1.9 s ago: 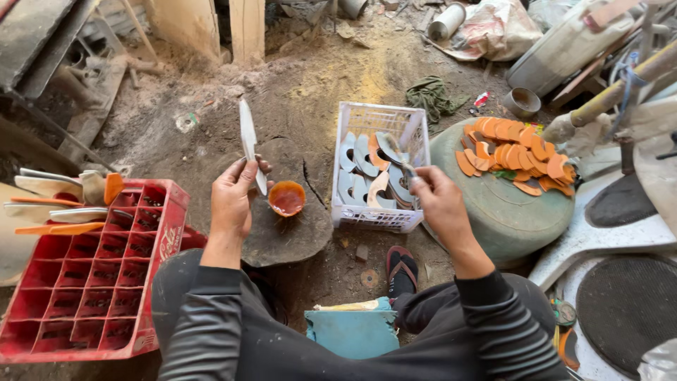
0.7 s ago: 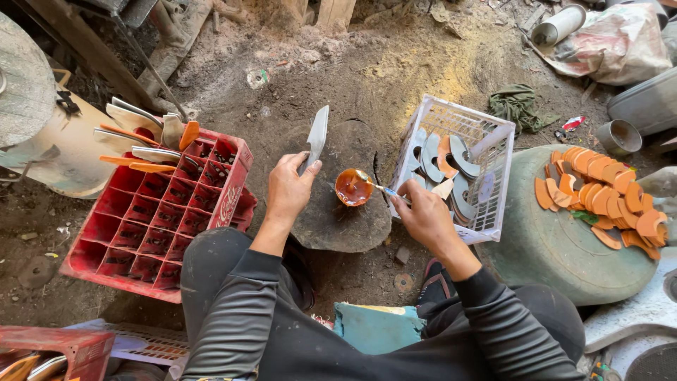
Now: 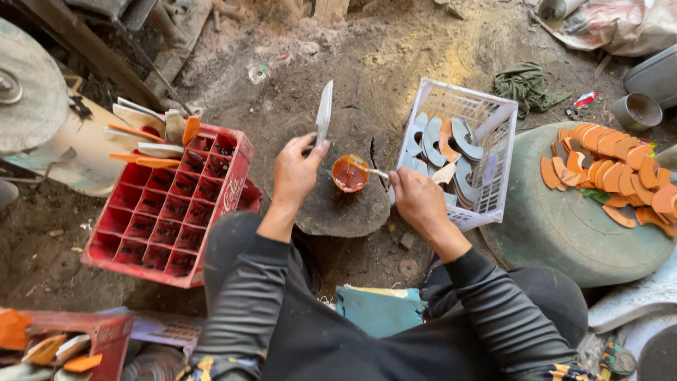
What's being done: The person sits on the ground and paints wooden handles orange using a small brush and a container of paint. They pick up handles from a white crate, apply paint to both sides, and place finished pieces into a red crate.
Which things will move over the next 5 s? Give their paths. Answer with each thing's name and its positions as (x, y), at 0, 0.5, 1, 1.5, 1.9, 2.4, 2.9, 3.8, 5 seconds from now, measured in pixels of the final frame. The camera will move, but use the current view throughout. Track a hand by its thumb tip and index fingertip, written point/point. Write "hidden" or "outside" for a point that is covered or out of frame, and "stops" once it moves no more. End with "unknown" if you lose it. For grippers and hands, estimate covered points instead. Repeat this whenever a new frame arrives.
curved gray handle pieces: (323, 119) (295, 108) (305, 106) (309, 106) (310, 110) (314, 140) (327, 152) (348, 159) (352, 161)
small blue-handled brush: (377, 173) (376, 165) (377, 181) (378, 171) (382, 164) (383, 158) (381, 157) (403, 144) (398, 160)
left hand: (325, 144)/(317, 135) (301, 123)/(303, 120) (310, 130)/(305, 126) (312, 129)/(310, 127) (312, 131)/(314, 131) (299, 145)/(317, 150) (314, 161)/(335, 163) (326, 163)/(349, 172) (329, 164)/(353, 171)
right hand: (391, 175)/(400, 183) (386, 180)/(402, 178) (393, 188)/(406, 187) (399, 177)/(404, 187) (398, 176)/(391, 187) (399, 175)/(393, 183) (398, 177)/(393, 181) (408, 165)/(411, 174) (416, 173)/(419, 179)

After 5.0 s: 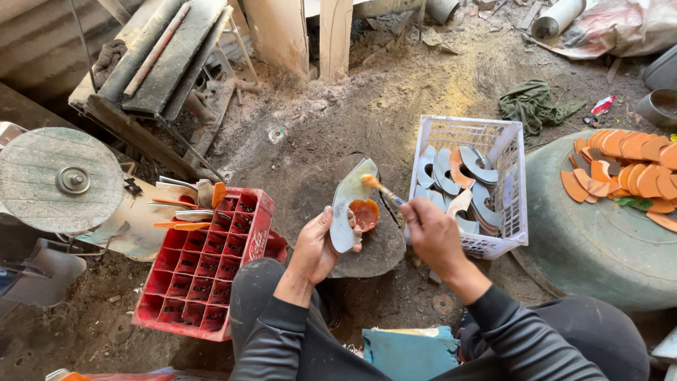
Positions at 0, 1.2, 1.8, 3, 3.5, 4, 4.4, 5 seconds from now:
curved gray handle pieces: (346, 201) (345, 199) (342, 195) (349, 198) (349, 197) (345, 193) (352, 197) (327, 186)
small blue-handled brush: (387, 194) (370, 206) (390, 191) (380, 196) (364, 211) (384, 199) (385, 193) (387, 201)
left hand: (325, 207)/(349, 209) (322, 204)/(348, 205) (317, 202)/(343, 204) (324, 204)/(351, 206) (326, 203)/(350, 206) (320, 201)/(345, 205) (326, 201)/(353, 208) (332, 215)/(335, 200)
right hand: (405, 203)/(411, 208) (388, 218)/(398, 222) (407, 205)/(415, 209) (395, 209)/(403, 214) (386, 221)/(395, 226) (402, 211)/(411, 218) (403, 206)/(410, 215) (397, 209)/(405, 208)

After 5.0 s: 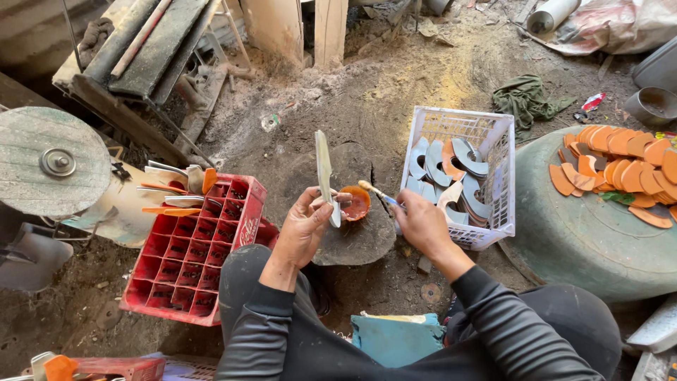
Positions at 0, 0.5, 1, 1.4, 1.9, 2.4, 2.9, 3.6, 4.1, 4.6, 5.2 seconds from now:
curved gray handle pieces: (325, 178) (321, 187) (321, 190) (319, 194) (319, 193) (315, 194) (313, 194) (322, 195) (343, 199) (350, 206) (348, 199)
small blue-handled brush: (383, 196) (367, 210) (370, 210) (382, 205) (380, 207) (375, 213) (380, 206) (384, 198) (377, 192) (373, 202) (356, 227)
left hand: (329, 207)/(332, 192) (328, 216)/(313, 201) (327, 214)/(314, 203) (321, 216)/(308, 201) (323, 215)/(310, 204) (316, 217)/(305, 204) (316, 218)/(304, 206) (322, 220)/(311, 207) (337, 227)/(330, 210) stops
right hand: (393, 203)/(400, 203) (378, 214)/(388, 217) (381, 215)/(389, 214) (394, 211)/(404, 208) (390, 219)/(400, 215) (386, 222)/(397, 218) (392, 215)/(401, 217) (401, 206)/(399, 212) (388, 210)/(397, 215) (384, 218)/(392, 221) (374, 239)/(383, 240)

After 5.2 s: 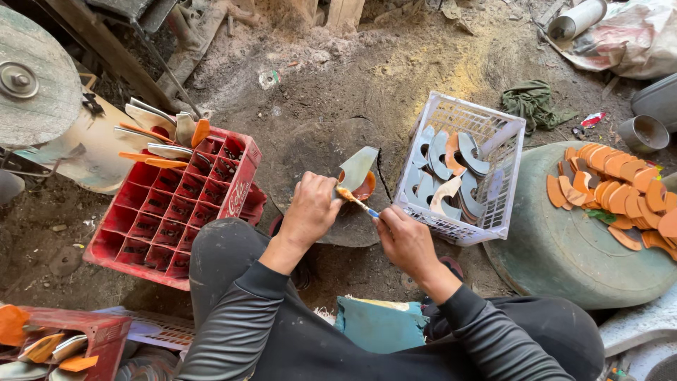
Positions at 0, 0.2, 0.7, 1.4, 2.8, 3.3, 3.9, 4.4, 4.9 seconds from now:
small blue-handled brush: (361, 204) (384, 184) (369, 196) (391, 175) (401, 168) (367, 201) (374, 189) (367, 192) (369, 201)
right hand: (377, 219)/(386, 222) (394, 203)/(403, 210) (385, 210)/(394, 213) (399, 196)/(406, 199) (412, 184)/(420, 189) (386, 219)/(390, 220) (390, 205)/(397, 208) (384, 209)/(391, 211) (387, 218)/(394, 220)

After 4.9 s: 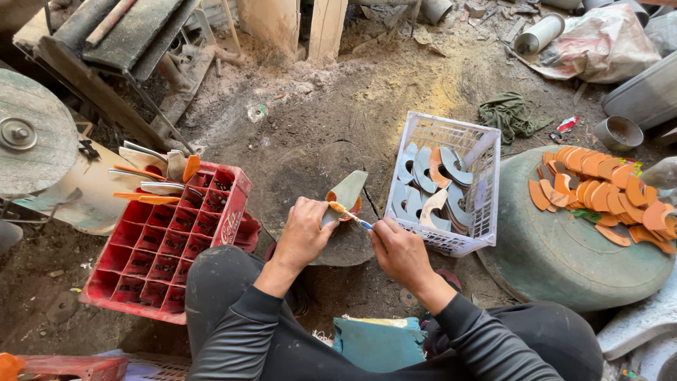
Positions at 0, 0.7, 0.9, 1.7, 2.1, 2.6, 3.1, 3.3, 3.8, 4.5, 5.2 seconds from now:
curved gray handle pieces: (345, 197) (340, 193) (340, 195) (346, 197) (346, 175) (365, 193) (384, 270) (395, 282) (404, 290) (297, 199) (304, 199)
small blue-handled brush: (353, 217) (352, 224) (378, 193) (395, 176) (371, 195) (433, 173) (442, 203) (456, 212) (465, 219) (351, 209) (361, 201)
left hand: (335, 224)/(330, 204) (329, 220)/(325, 201) (333, 222)/(326, 203) (337, 225)/(331, 204) (350, 203)/(357, 190) (374, 233)/(359, 195) (368, 237)/(399, 274) (380, 260)/(420, 279) (376, 280)/(419, 282) (311, 223)/(304, 204) (317, 218)/(303, 203)
right hand: (372, 231)/(379, 233) (371, 238)/(378, 238) (391, 210)/(398, 212) (404, 193)/(409, 199) (381, 213)/(368, 224) (423, 206)/(417, 204) (429, 227)/(425, 219) (432, 228)/(428, 226) (434, 231)/(433, 233) (364, 216)/(370, 213) (374, 210)/(379, 207)

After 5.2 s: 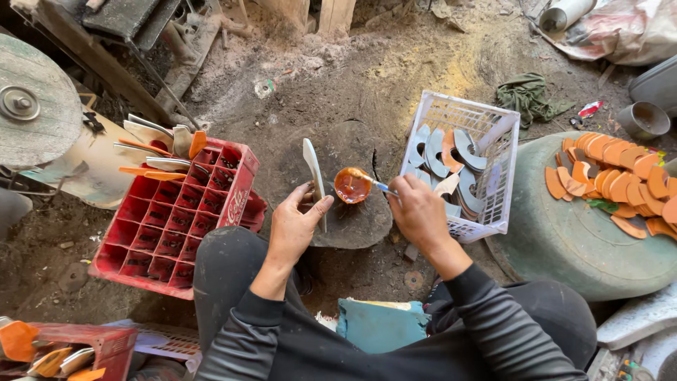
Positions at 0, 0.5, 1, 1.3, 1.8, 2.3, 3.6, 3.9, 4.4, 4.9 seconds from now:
curved gray handle pieces: (316, 180) (322, 179) (317, 178) (314, 172) (315, 177) (315, 176) (312, 180) (325, 185) (343, 187) (346, 185)
small blue-handled brush: (376, 184) (375, 179) (370, 188) (372, 185) (374, 182) (369, 183) (372, 190) (370, 177) (374, 178) (363, 193)
left hand: (329, 200)/(315, 184) (332, 198)/(325, 185) (327, 196)/(322, 184) (326, 195)/(316, 178) (324, 194)/(319, 182) (324, 194)/(320, 182) (315, 191)/(319, 182) (310, 186)/(334, 188) (321, 192)/(352, 195) (321, 190)/(354, 195)

